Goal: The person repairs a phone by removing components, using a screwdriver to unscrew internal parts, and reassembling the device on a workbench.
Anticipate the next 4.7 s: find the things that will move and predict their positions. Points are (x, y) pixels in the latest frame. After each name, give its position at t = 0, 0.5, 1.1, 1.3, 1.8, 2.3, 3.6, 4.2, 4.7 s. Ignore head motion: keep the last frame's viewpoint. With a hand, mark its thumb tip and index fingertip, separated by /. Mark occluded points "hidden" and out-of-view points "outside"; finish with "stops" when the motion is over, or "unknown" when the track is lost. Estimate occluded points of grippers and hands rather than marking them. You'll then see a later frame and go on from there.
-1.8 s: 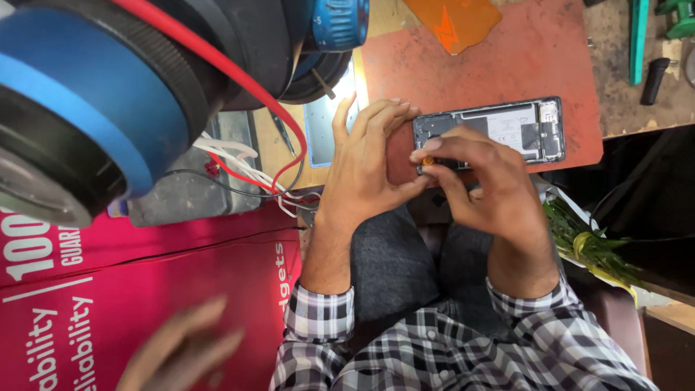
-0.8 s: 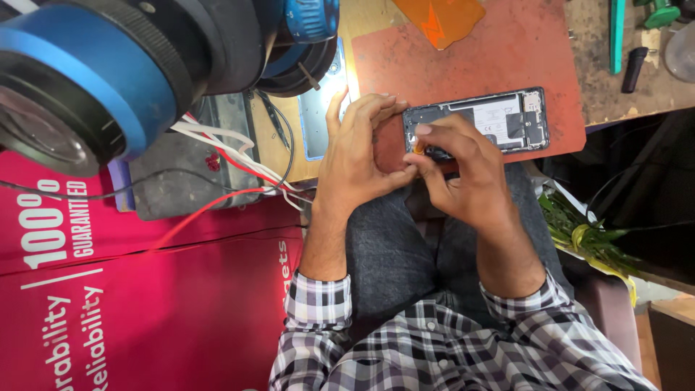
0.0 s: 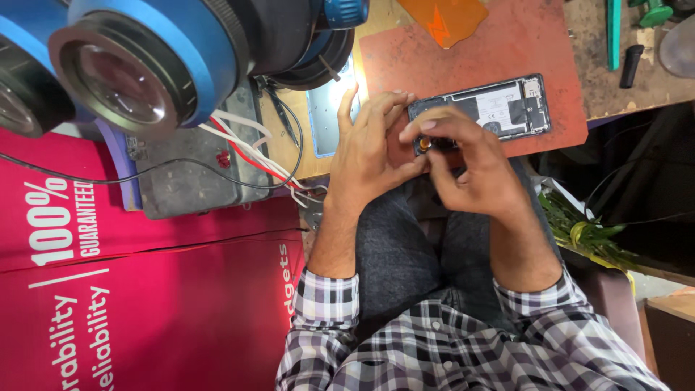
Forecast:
orange precision screwdriver: (424, 142) (442, 127) (483, 109) (515, 97) (524, 96) (514, 91) (505, 89) stops
left hand: (426, 157)/(404, 93) (428, 163)/(409, 105) (420, 151)/(414, 138) (422, 143)/(417, 131) (424, 148)/(415, 130) (421, 136)/(415, 133) (416, 137)/(415, 135) (418, 146)/(411, 132) (418, 144)/(412, 138)
right hand: (427, 151)/(432, 121) (428, 146)/(458, 111) (469, 120)/(522, 80) (492, 108)/(558, 75) (500, 107)/(571, 69) (495, 100)/(562, 61) (487, 98)/(547, 58) (488, 101)/(549, 59) (489, 105)/(546, 67)

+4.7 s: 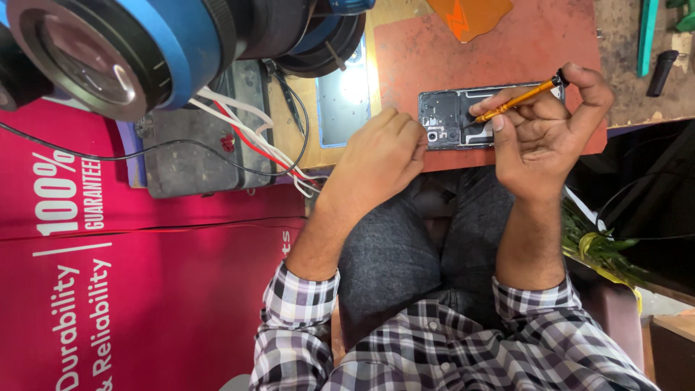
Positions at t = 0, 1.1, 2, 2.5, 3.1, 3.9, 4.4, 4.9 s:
orange precision screwdriver: (517, 101) (512, 101) (481, 116) (446, 126) (455, 127) (467, 131) (475, 113) (480, 115)
left hand: (423, 147)/(417, 141) (423, 146)/(412, 129) (416, 148)/(411, 86) (427, 153)/(410, 87) (396, 99)/(405, 66) (433, 150)/(432, 136) (434, 148)/(435, 134) (436, 144)/(436, 128)
right hand: (500, 113)/(564, 79) (493, 110)/(558, 70) (462, 131)/(515, 95) (430, 133)/(443, 103) (449, 141)/(472, 108) (458, 140)/(483, 112) (450, 133)/(493, 93) (470, 126)/(508, 93)

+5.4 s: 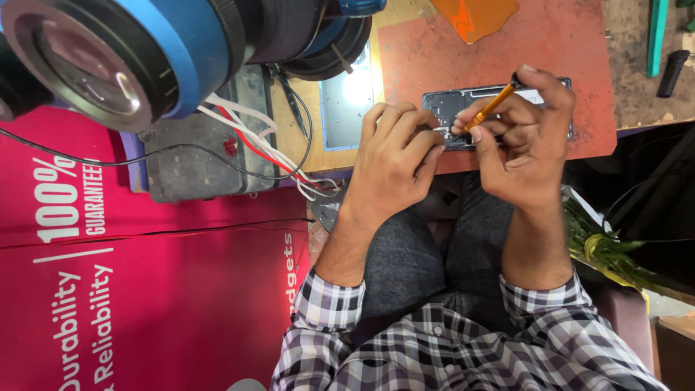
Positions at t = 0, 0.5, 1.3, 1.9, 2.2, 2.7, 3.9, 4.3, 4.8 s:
orange precision screwdriver: (491, 106) (510, 92) (507, 93) (505, 93) (511, 92) (462, 62) (477, 58) (517, 93) (525, 94)
left hand: (441, 150)/(439, 141) (446, 143)/(452, 129) (444, 141)/(437, 137) (442, 142)/(437, 136) (419, 136)/(415, 124) (348, 110)/(347, 96) (441, 150)/(411, 88) (445, 155)/(428, 95) (445, 154)/(427, 100)
right hand: (479, 127)/(528, 82) (488, 113)/(553, 64) (485, 113)/(548, 66) (484, 113)/(548, 65) (488, 113)/(554, 67) (444, 79)/(496, 35) (463, 74)/(517, 27) (498, 108)/(566, 70) (499, 102)/(574, 76)

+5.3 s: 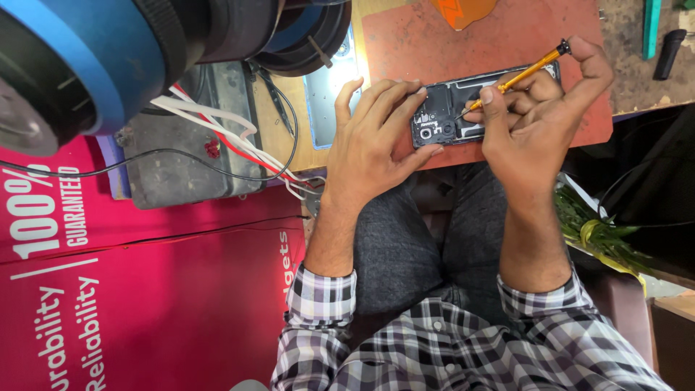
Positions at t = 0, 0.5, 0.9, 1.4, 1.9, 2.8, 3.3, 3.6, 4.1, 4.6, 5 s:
orange precision screwdriver: (517, 79) (527, 79) (526, 84) (489, 98) (486, 99) (466, 51) (448, 60) (444, 65) (455, 49) (485, 107) (484, 108)
left hand: (439, 148)/(419, 93) (437, 147)/(421, 101) (440, 147)/(424, 102) (444, 151)/(417, 83) (446, 153)/(408, 75) (446, 148)/(379, 74) (445, 151)/(378, 75) (447, 149)/(379, 75) (448, 148)/(383, 77) (449, 144)/(398, 80) (448, 147)/(402, 82)
right hand: (491, 94)/(561, 59) (501, 96)/(577, 61) (509, 101)/(521, 47) (466, 108)/(479, 91) (466, 109)/(480, 97) (451, 63)/(490, 17) (433, 64)/(481, 26) (435, 81)/(461, 32) (460, 59)/outside (477, 137)/(467, 90) (478, 128)/(465, 88)

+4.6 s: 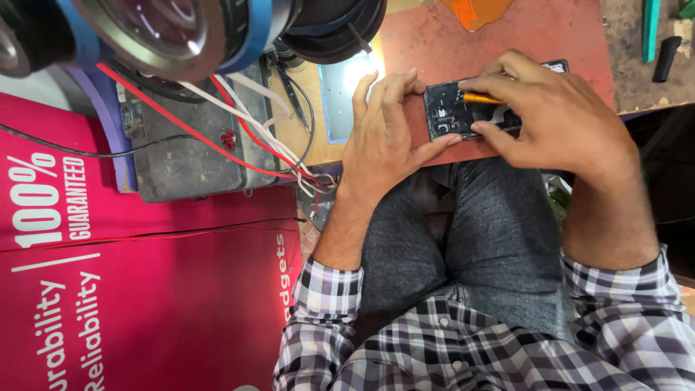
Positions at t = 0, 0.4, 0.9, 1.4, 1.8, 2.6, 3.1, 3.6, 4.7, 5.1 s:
orange precision screwdriver: (491, 100) (490, 101) (472, 104) (505, 74) (480, 87) (500, 49) (474, 54) (445, 75) (457, 48) (456, 46)
left hand: (457, 135)/(410, 72) (456, 138)/(414, 74) (454, 141)/(424, 80) (455, 139)/(422, 71) (458, 148)/(427, 74) (458, 145)/(421, 85) (456, 144)/(407, 74) (456, 143)/(407, 75) (458, 144)/(400, 68) (456, 141)/(399, 67)
right hand: (483, 129)/(473, 84) (484, 121)/(471, 83) (468, 121)/(458, 87) (479, 98)/(491, 72) (463, 101)/(479, 87) (483, 56)/(500, 27) (459, 62)/(507, 25) (441, 91)/(451, 62) (444, 74)/(471, 20) (447, 67)/(472, 14)

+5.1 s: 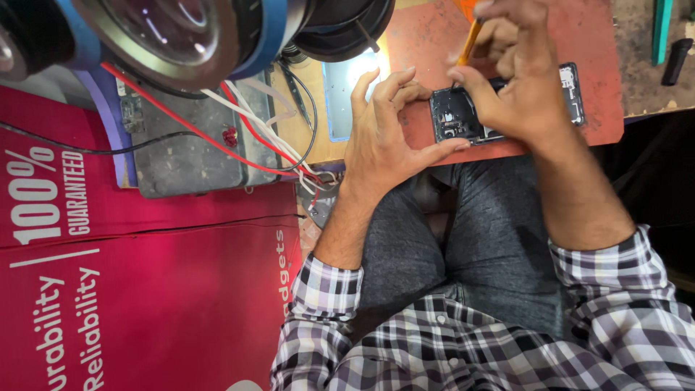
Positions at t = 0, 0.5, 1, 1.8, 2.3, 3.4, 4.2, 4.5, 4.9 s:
opened smartphone: (507, 105) (509, 103) (509, 104) (509, 107) (511, 112) (505, 75) (443, 123) (442, 117) (437, 115)
orange precision screwdriver: (468, 46) (445, 114) (433, 150) (514, 132) (549, 117) (575, 73) (664, 16) (627, 8) (642, 20)
black motherboard cover plate: (454, 114) (454, 109) (452, 106) (459, 99) (392, 59) (370, 73) stops
left hand: (464, 143)/(409, 67) (466, 143)/(416, 68) (468, 145)/(417, 68) (451, 128)/(438, 90) (379, 97)/(378, 66) (441, 112)/(409, 69) (444, 122)/(429, 81) (457, 129)/(428, 67) (443, 116)/(435, 78)
right hand: (457, 67)/(487, 14) (463, 91)/(460, 45) (458, 135)/(438, 124) (474, 105)/(469, 83) (496, 112)/(500, 48) (499, 120)/(557, 65) (662, 52)/(663, 35) (638, 42)/(640, 19) (514, 96)/(519, 79)

